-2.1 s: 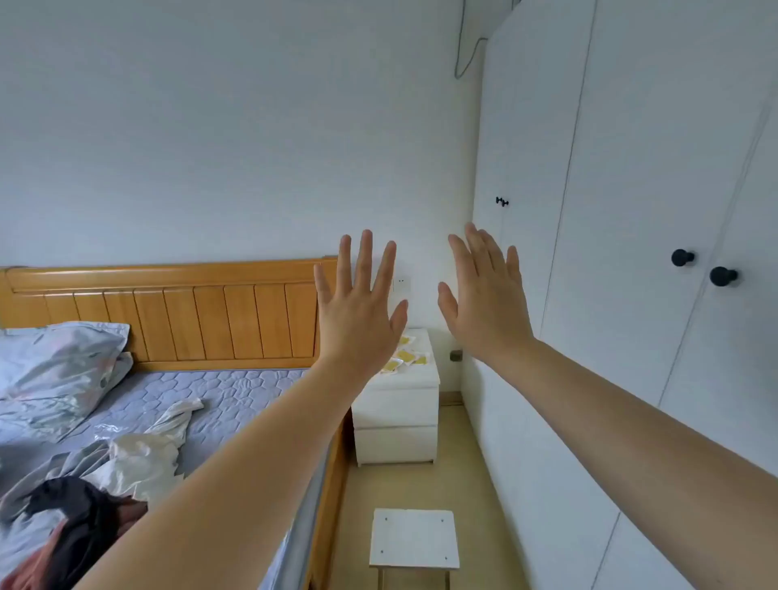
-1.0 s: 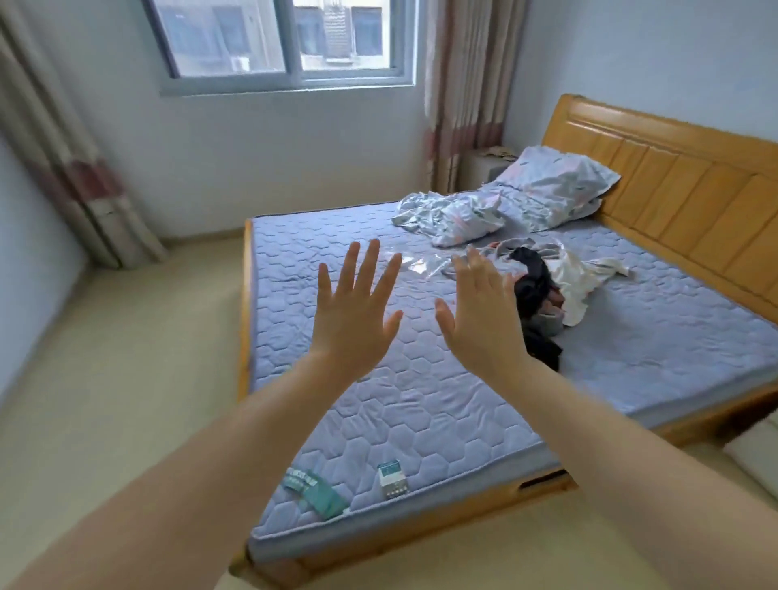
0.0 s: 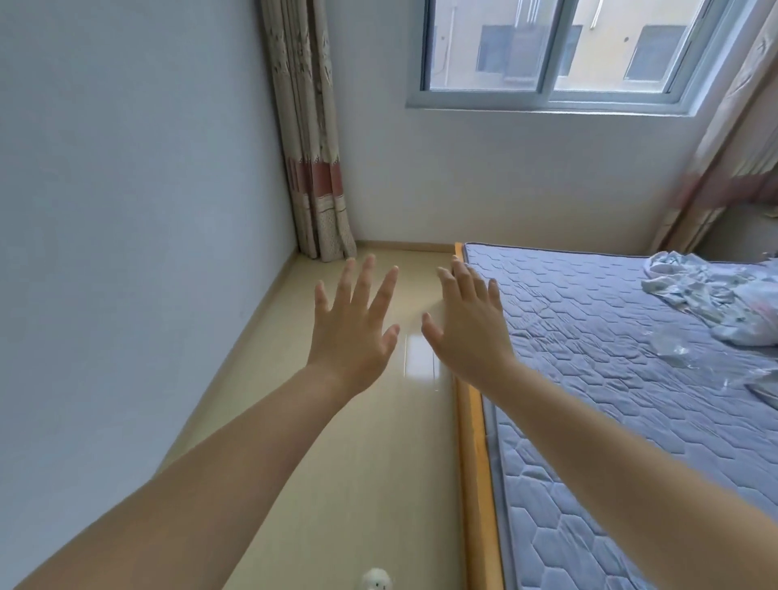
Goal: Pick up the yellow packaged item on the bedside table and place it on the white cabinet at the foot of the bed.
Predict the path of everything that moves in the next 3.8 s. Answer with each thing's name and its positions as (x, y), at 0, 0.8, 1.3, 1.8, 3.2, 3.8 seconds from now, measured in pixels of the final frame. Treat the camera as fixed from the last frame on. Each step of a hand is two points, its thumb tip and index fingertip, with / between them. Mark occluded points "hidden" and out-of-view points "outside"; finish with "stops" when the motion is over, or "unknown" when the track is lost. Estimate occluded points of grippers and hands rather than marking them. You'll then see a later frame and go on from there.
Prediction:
left hand: (398, 318)/(391, 260) (398, 149)/(397, 123) (452, 127)/(454, 108) (476, 115)/(480, 100) (661, 123)/(676, 109) (756, 143)/(774, 131)
right hand: (424, 314)/(442, 270) (410, 153)/(419, 136) (465, 135)/(472, 121) (487, 119)/(494, 107) (672, 128)/(686, 120) (772, 143)/outside

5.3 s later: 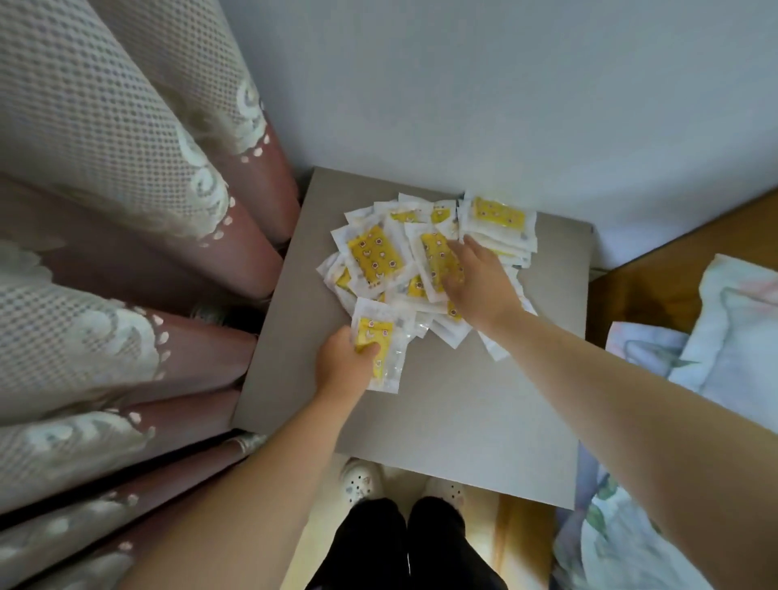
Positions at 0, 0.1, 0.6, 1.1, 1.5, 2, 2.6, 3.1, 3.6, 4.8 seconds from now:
bunch of yellow and white packets: (374, 253) (374, 253) (379, 289) (348, 317) (343, 316) (346, 333) (344, 339) (339, 336) (352, 382) outside
bunch of yellow and white packets: (438, 258) (433, 257) (437, 293) (451, 299) (413, 311) (412, 311) (407, 315) (441, 326) (474, 371) outside
small stack of yellow and white packets: (378, 344) (374, 331) (405, 363) (405, 363) (405, 363) (405, 363) (405, 363) (405, 363) hidden hidden
left hand: (375, 344)/(367, 347) (370, 330)/(365, 336) (382, 293)/(362, 276) (350, 332)/(322, 287) (348, 332)/(313, 294) (336, 340)/(322, 322) (340, 347)/(337, 326) (342, 353)/(334, 336) (368, 392)/(362, 371) outside
right hand: (445, 275)/(449, 244) (435, 285)/(432, 257) (432, 305)/(450, 291) (459, 295)/(465, 294) (413, 324)/(442, 311) (419, 323)/(454, 301) (414, 328)/(437, 301) (421, 323)/(430, 320) (466, 389)/(454, 354) outside

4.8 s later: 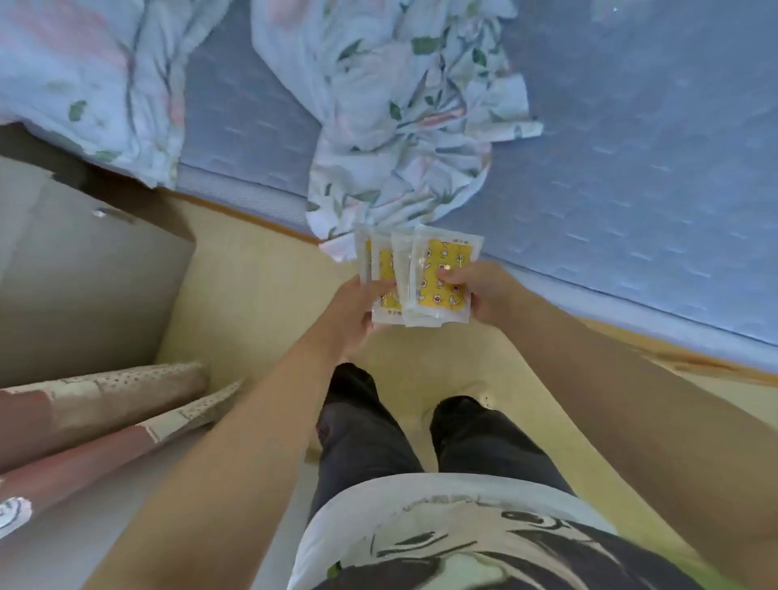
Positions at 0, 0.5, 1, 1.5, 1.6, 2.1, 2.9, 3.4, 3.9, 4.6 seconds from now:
bunch of yellow and white packets: (383, 273) outside outside outside outside outside outside outside outside outside
bunch of yellow and white packets: (439, 275) outside outside outside outside outside outside outside outside outside
left hand: (397, 286)/(398, 278) outside outside outside outside outside outside outside outside outside
right hand: (430, 277)/(429, 274) outside outside outside outside outside outside outside outside outside

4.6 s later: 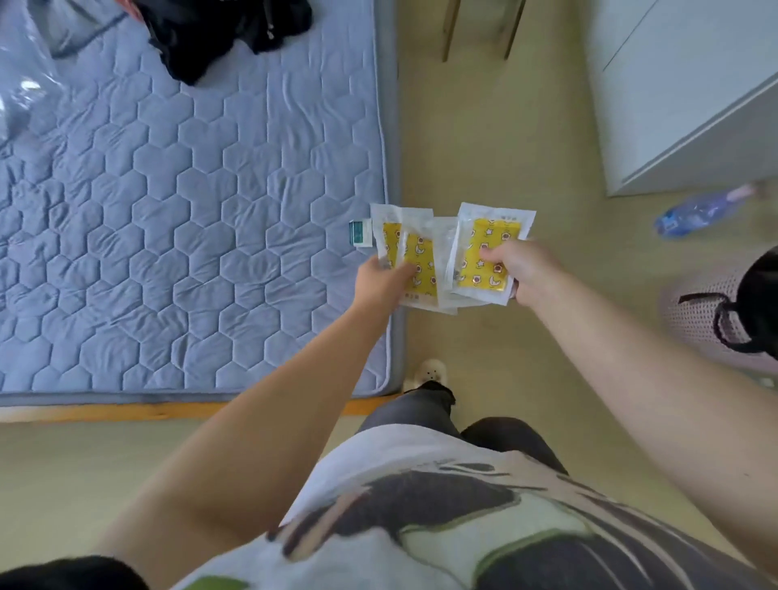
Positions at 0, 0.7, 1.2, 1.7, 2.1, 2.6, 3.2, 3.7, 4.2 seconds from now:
bunch of yellow and white packets: (410, 255) outside outside outside outside outside outside outside hidden
bunch of yellow and white packets: (485, 253) outside outside outside outside outside outside outside hidden
left hand: (413, 268)/(408, 259) outside outside outside outside outside outside outside outside
right hand: (475, 255)/(480, 243) outside outside outside outside outside outside outside outside

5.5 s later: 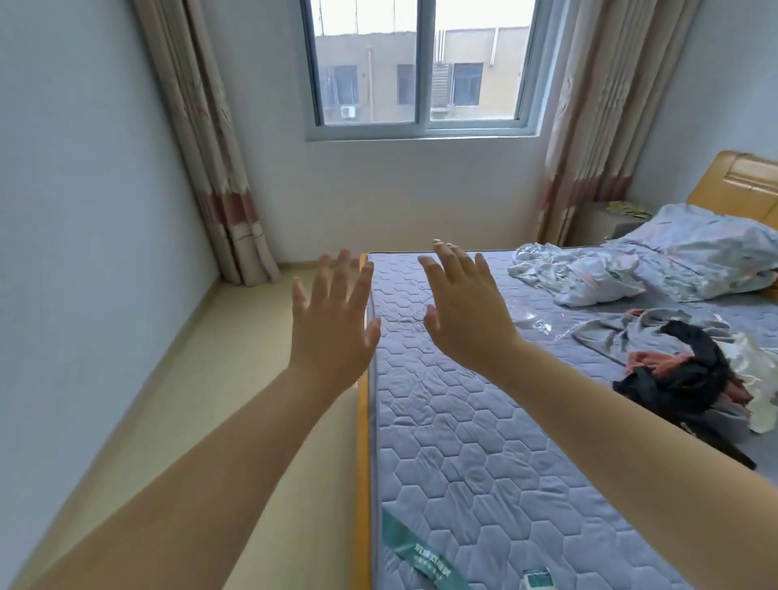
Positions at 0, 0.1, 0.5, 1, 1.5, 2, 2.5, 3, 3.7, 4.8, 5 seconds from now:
left hand: (370, 328)/(358, 274) (317, 315)/(305, 263) (218, 259)/(203, 215) (204, 180)/(197, 149) (238, 150)/(234, 128) (304, 139)/(302, 123) (346, 133)/(346, 119) (403, 132)/(408, 120) (494, 144)/(503, 137) (615, 168)/(624, 164) (622, 183)/(629, 181)
right hand: (434, 316)/(429, 264) (381, 307)/(374, 258) (258, 272)/(250, 234) (232, 187)/(229, 164) (257, 158)/(257, 140) (313, 145)/(315, 130) (355, 138)/(357, 127) (408, 139)/(414, 130) (500, 146)/(508, 140) (625, 171)/(636, 168) (632, 182)/(642, 181)

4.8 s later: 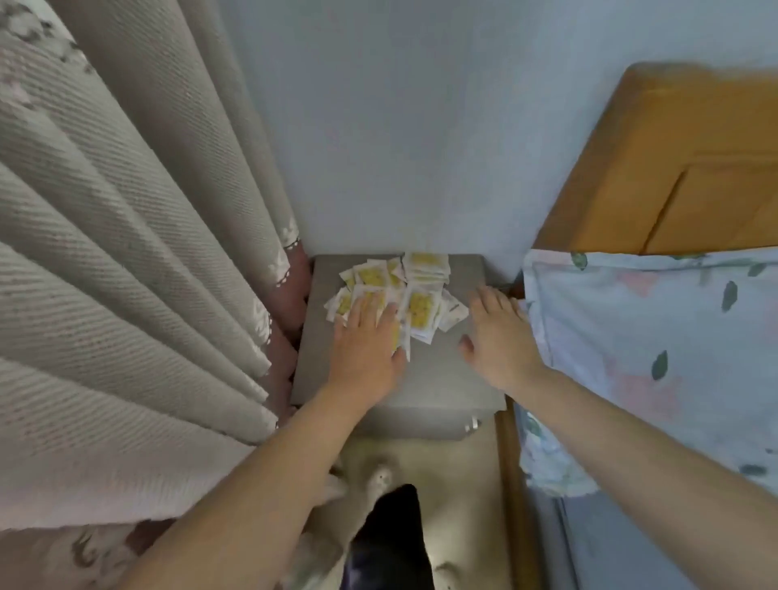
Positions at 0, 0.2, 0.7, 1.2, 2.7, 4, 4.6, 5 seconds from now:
small stack of yellow and white packets: (400, 337) (400, 337) (390, 336) (390, 340) (403, 332) outside outside hidden
small stack of yellow and white packets: (421, 310) (421, 310) (420, 312) (416, 310) (434, 322) outside hidden hidden
left hand: (400, 341)/(391, 293) (391, 312)/(382, 280) (394, 332)/(372, 297) (392, 348)/(371, 312) (404, 307)/(402, 305) outside unknown
right hand: (466, 338)/(470, 294) (439, 305)/(443, 275) (425, 309)/(449, 322) (412, 314)/(427, 324) (429, 320)/(420, 318) outside unknown

